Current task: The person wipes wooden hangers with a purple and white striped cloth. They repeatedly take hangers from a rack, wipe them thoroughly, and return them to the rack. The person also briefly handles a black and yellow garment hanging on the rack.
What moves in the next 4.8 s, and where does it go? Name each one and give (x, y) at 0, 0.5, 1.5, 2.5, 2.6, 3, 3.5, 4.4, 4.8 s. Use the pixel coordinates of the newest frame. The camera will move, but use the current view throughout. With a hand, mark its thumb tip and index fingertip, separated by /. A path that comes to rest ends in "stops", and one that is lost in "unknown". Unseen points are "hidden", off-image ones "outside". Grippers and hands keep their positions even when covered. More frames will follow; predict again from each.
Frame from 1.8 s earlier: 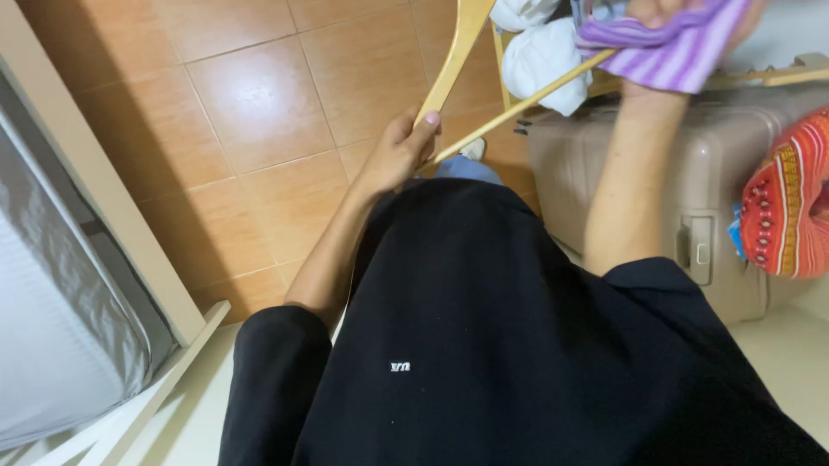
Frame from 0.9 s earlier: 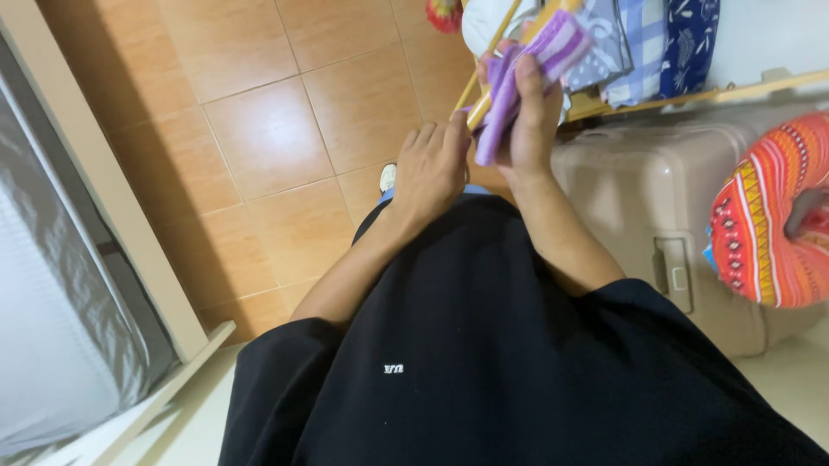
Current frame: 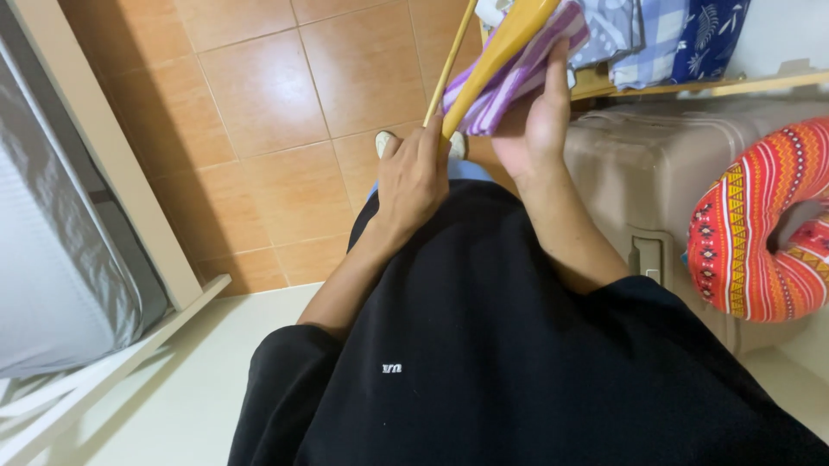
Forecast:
purple and white striped cloth: (518, 75) (468, 74) (325, 85) (444, 41) (448, 41) (458, 43) (388, 102) (381, 70) (369, 111)
wooden hanger: (505, 45) (503, 33) (328, 26) (408, 19) (408, 8) (402, 6) (394, 29) (385, 12) outside
left hand: (445, 143)/(439, 111) (426, 138)/(423, 109) outside/(228, 5) (277, 81)/(325, 92) (299, 101)/(341, 109) (291, 105)/(336, 117) (201, 65)/(270, 94) (212, 41)/(273, 79) (151, 6)/(224, 37)
right hand: (568, 47)/(522, 24) (487, 73)/(463, 53) (305, 82)/(316, 70) (472, 38)/outside (477, 20)/outside (505, 21)/(490, 37) (377, 89)/(393, 97) (356, 59)/(365, 65) (346, 100)/(357, 102)

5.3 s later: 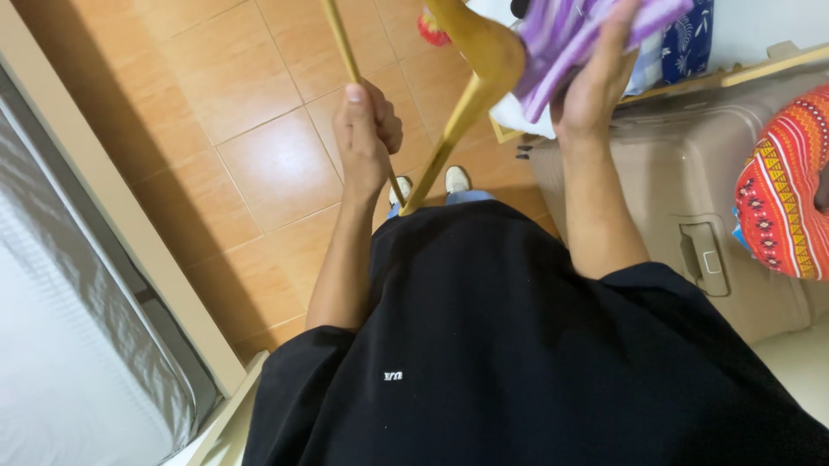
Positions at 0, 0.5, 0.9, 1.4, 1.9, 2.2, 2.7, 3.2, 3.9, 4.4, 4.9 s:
purple and white striped cloth: (576, 39) (561, 79) (604, 70) (498, 101) (578, 92) (601, 58) (594, 53) (701, 66) (592, 170) (407, 160) (441, 148)
wooden hanger: (473, 65) (480, 103) (467, 104) (508, 85) (514, 165) (498, 149) (507, 154) (482, 151) (427, 114) (377, 78) (367, 115)
left hand: (349, 87)/(375, 116) (380, 104)/(389, 137) (369, 105)/(376, 140) (422, 120)/(420, 152) (452, 137)/(439, 161) (440, 142)/(424, 165) (453, 148)/(443, 172) (425, 157)/(411, 179) (327, 139)/(343, 166) (268, 144)/(319, 162) (343, 145)/(336, 144)
right hand: (653, 16)/outside (573, 55)/(557, 78) (674, 19)/(643, 0) (463, 109)/(488, 71) (571, 69)/(563, 65) (644, 27)/(598, 42) (626, 35)/(617, 35) (794, 45)/(747, 35) (629, 162)/(626, 129) (437, 147)/(437, 115) (420, 122)/(448, 121)

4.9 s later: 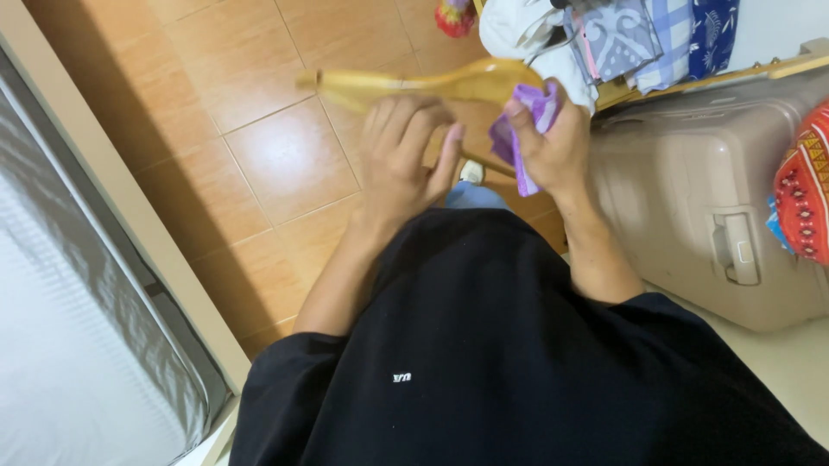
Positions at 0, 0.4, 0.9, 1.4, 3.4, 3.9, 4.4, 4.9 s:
purple and white striped cloth: (525, 127) (534, 134) (572, 167) (681, 232) outside (716, 168) (698, 179) (624, 101)
wooden hanger: (466, 88) (485, 123) (474, 97) (566, 93) hidden hidden hidden hidden
left hand: (465, 114)/(447, 115) (502, 136)/(470, 107) (473, 103)/(444, 81) (567, 68)/(554, 47) unknown
right hand: (511, 98)/(529, 100) (506, 116)/(525, 112) (559, 165)/(579, 136) (691, 218)/(618, 182) outside (770, 152)/(779, 153) (743, 167)/(749, 164) (694, 100)/(673, 57)

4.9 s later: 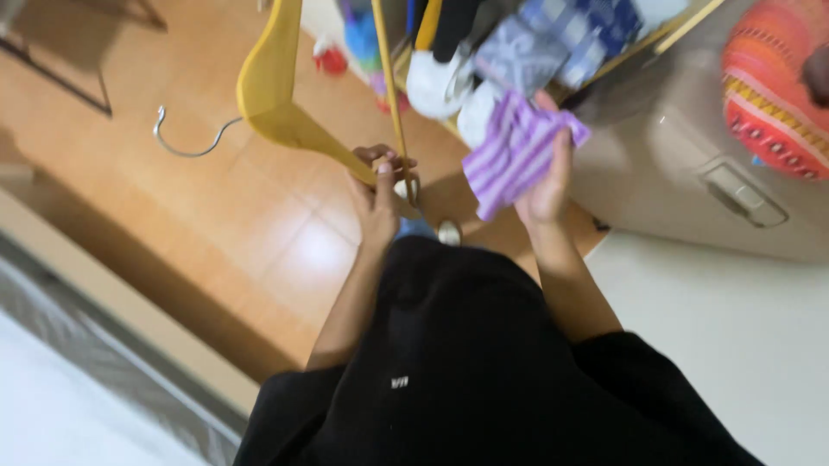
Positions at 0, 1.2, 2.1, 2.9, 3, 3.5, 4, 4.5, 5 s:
purple and white striped cloth: (516, 153) (534, 222) (526, 229) (399, 258) (411, 244) (444, 254) (405, 271) (379, 311) (372, 298)
wooden hanger: (291, 104) (423, 222) (372, 258) (429, 197) (435, 189) (446, 210) (445, 195) (326, 260) (259, 281)
left hand: (381, 162)/(376, 156) (380, 302)/(397, 312) (340, 340)/(365, 335) (401, 301)/(386, 273) (402, 303)/(390, 272) (397, 330)/(387, 300) (404, 311)/(397, 301) (179, 354)/(238, 312) (68, 430)/(130, 400)
right hand: (567, 131)/(537, 97) (574, 189)/(553, 167) (570, 198)/(540, 178) (391, 240)/(391, 223) (402, 221)/(402, 209) (481, 208)/(449, 213) (406, 265)/(402, 219) (366, 282)/(380, 297) (346, 304)/(371, 285)

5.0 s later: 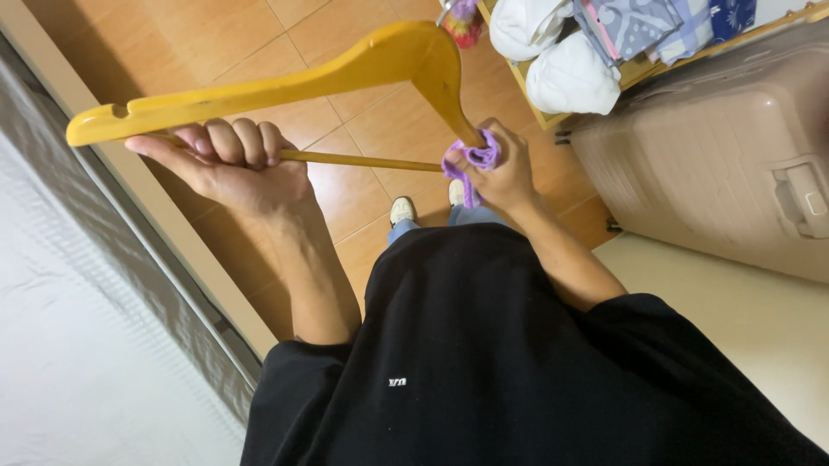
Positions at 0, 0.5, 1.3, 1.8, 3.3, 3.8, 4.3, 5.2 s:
purple and white striped cloth: (470, 159) (491, 169) (590, 101) (486, 142) (618, 134) (486, 157) (556, 100) (586, 127)
wooden hanger: (382, 80) (393, 85) (497, 115) (458, 165) (508, 164) (538, 144) (494, 150) (502, 148)
left hand: (132, 158)/(207, 156) (114, 141)/(159, 98) (272, 142)/(325, 164) (386, 166)/(416, 185) (314, 140)/(361, 179) (375, 175)/(414, 203) (315, 181)/(372, 211) (325, 180)/(380, 210)
right hand: (447, 153)/(467, 149) (485, 149)/(487, 163) (632, 98)/(612, 67) (457, 166)/(462, 124) (663, 81)/(630, 112) (457, 195)/(447, 141) (538, 138)/(539, 98) (629, 127)/(609, 112)

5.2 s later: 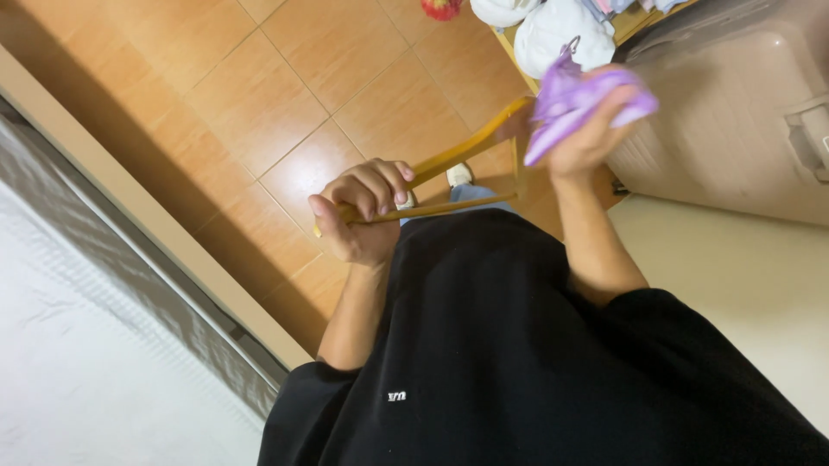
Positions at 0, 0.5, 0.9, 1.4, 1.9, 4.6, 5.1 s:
purple and white striped cloth: (576, 104) (620, 98) (571, 94) (665, 74) (459, 163) outside outside
wooden hanger: (486, 142) (515, 160) (517, 154) (489, 150) (521, 133) hidden hidden
left hand: (303, 199)/(366, 219) (324, 197)/(385, 224) (384, 235)/(418, 238) (313, 197)/(372, 221) (359, 193)/(401, 213) outside unknown
right hand: (623, 100)/(601, 85) (693, 69)/(643, 66) (609, 41)/(585, 69) (743, 73)/(716, 21) (422, 194)/(421, 146) outside outside

